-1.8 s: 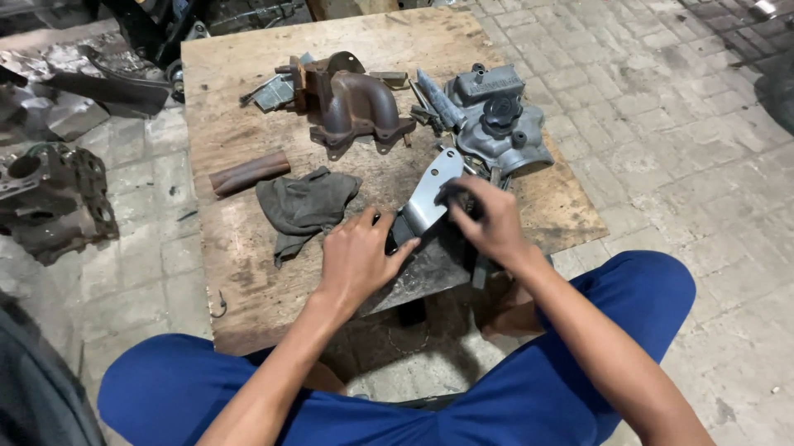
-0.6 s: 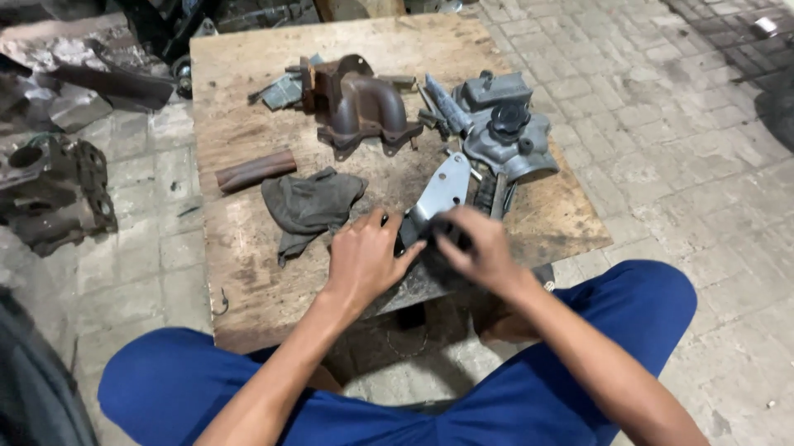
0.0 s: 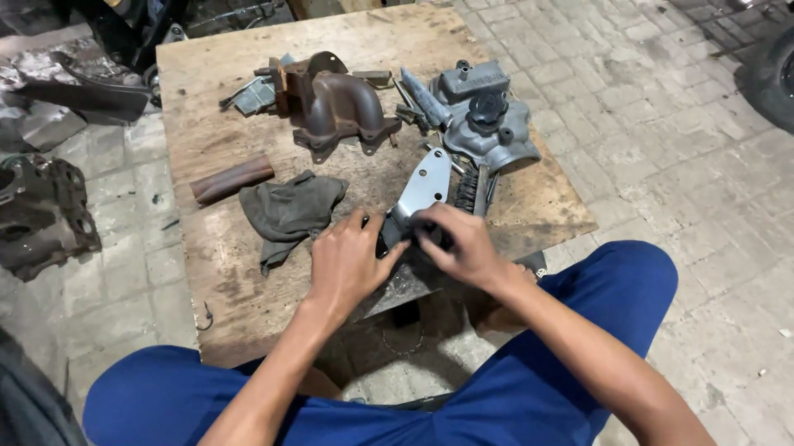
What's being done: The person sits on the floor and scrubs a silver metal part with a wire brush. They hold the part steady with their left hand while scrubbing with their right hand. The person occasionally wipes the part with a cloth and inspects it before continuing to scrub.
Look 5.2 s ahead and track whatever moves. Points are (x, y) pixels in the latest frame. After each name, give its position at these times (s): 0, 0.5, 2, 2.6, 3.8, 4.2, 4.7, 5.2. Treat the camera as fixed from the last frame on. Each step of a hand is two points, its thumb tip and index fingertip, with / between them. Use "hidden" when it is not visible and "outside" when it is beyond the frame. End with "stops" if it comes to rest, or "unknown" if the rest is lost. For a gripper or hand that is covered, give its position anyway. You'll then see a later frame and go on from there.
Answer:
small dark abrasive pad: (427, 228) (443, 193) (421, 226) (435, 209) (435, 206) (438, 212) (427, 234) (440, 217)
right hand: (420, 233)/(415, 215) (439, 200)/(435, 180) (415, 236)/(409, 213) (431, 216)/(428, 196) (431, 213)/(431, 199) (430, 220)/(430, 198) (419, 241)/(417, 223) (434, 222)/(432, 202)

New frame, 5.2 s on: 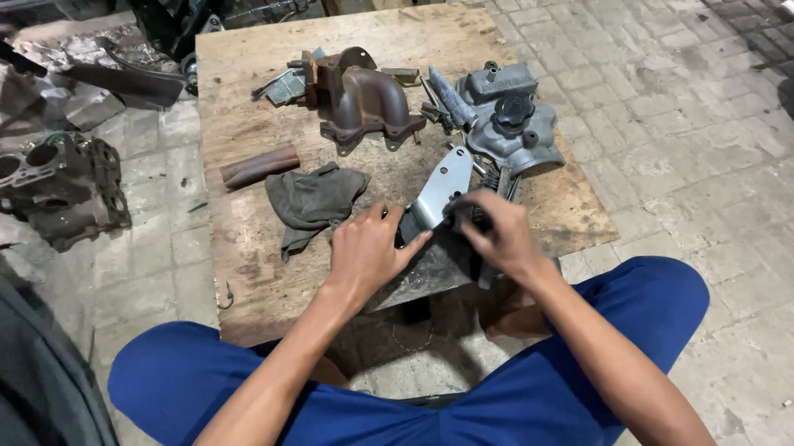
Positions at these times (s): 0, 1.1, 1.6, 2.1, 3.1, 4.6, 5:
silver metal bracket with holes: (438, 192) (441, 192) (440, 191) (444, 193) (457, 198) (437, 189) (439, 181)
small dark abrasive pad: (463, 213) (454, 210) (446, 224) (469, 192) (517, 184) (444, 206) (432, 213)
right hand: (456, 219)/(455, 198) (449, 218)/(448, 196) (437, 231)/(435, 210) (458, 199)/(461, 179) (502, 186)/(522, 146) (441, 223)/(445, 208) (425, 233)/(428, 214)

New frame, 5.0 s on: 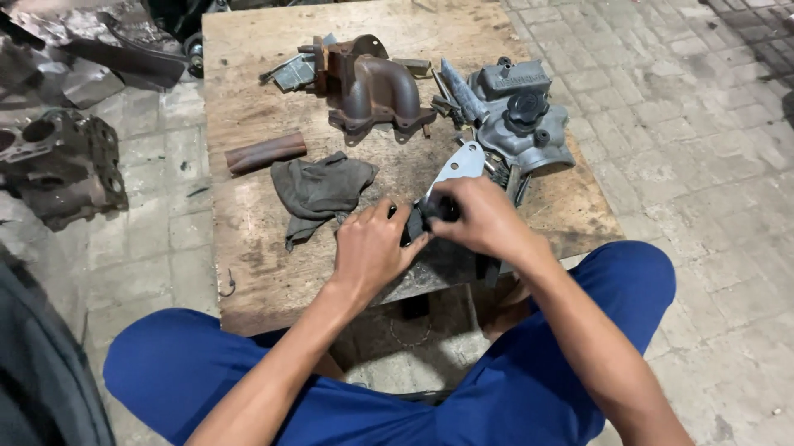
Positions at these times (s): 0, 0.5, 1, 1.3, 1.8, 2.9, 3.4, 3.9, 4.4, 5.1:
small dark abrasive pad: (439, 209) (469, 190) (453, 210) (458, 209) (469, 199) (472, 198) (456, 215) (479, 188) (458, 210) (457, 212)
right hand: (431, 229)/(435, 210) (464, 202)/(462, 187) (442, 220)/(443, 208) (448, 219)/(448, 208) (452, 208)/(459, 196) (456, 200)/(461, 192) (439, 220)/(445, 213) (464, 192)/(470, 184) (440, 219)/(447, 213) (442, 220)/(448, 211)

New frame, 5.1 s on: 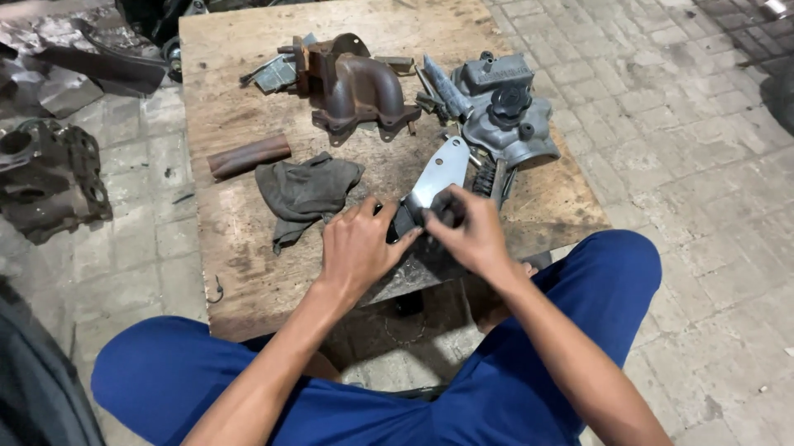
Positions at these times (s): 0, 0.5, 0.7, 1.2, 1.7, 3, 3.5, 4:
small dark abrasive pad: (442, 208) (463, 185) (442, 210) (467, 181) (445, 209) (467, 197) (450, 217) (473, 191)
right hand: (427, 216)/(433, 207) (445, 189)/(451, 183) (427, 214)/(434, 209) (452, 186)/(459, 182) (425, 213)/(435, 214) (445, 200)/(452, 198) (432, 221)/(441, 219) (458, 191)/(467, 194)

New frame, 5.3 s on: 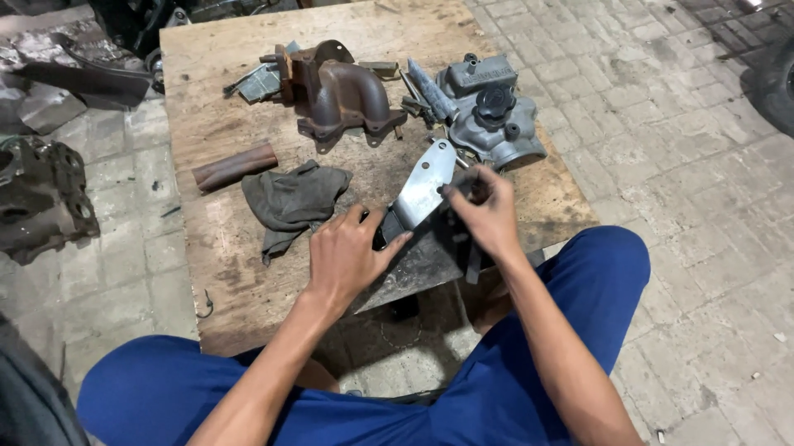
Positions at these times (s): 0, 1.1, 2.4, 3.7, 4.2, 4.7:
small dark abrasive pad: (466, 187) (467, 193) (464, 173) (434, 211) (423, 215) (426, 197)
right hand: (445, 190)/(452, 184) (448, 195)/(455, 189) (445, 178)/(450, 172) (418, 208)/(425, 208) (410, 226)/(415, 218) (411, 212)/(426, 127)

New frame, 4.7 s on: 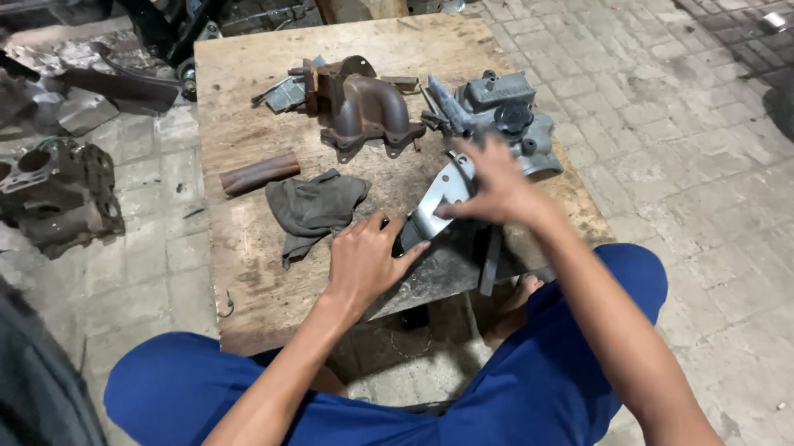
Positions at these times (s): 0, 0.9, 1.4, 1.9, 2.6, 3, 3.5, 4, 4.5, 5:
small dark abrasive pad: (444, 207) (454, 202) (426, 222) (422, 219) (430, 201) (437, 190) (450, 184) (452, 190) (452, 179) (440, 214)
right hand: (429, 221)/(445, 138) (447, 218)/(467, 133) (414, 233)/(430, 150) (413, 229)/(428, 151) (416, 214)/(443, 140) (425, 198)/(438, 137) (428, 201)/(435, 182) (435, 201)/(431, 180) (452, 189)/(451, 171) (438, 246)/(426, 230)

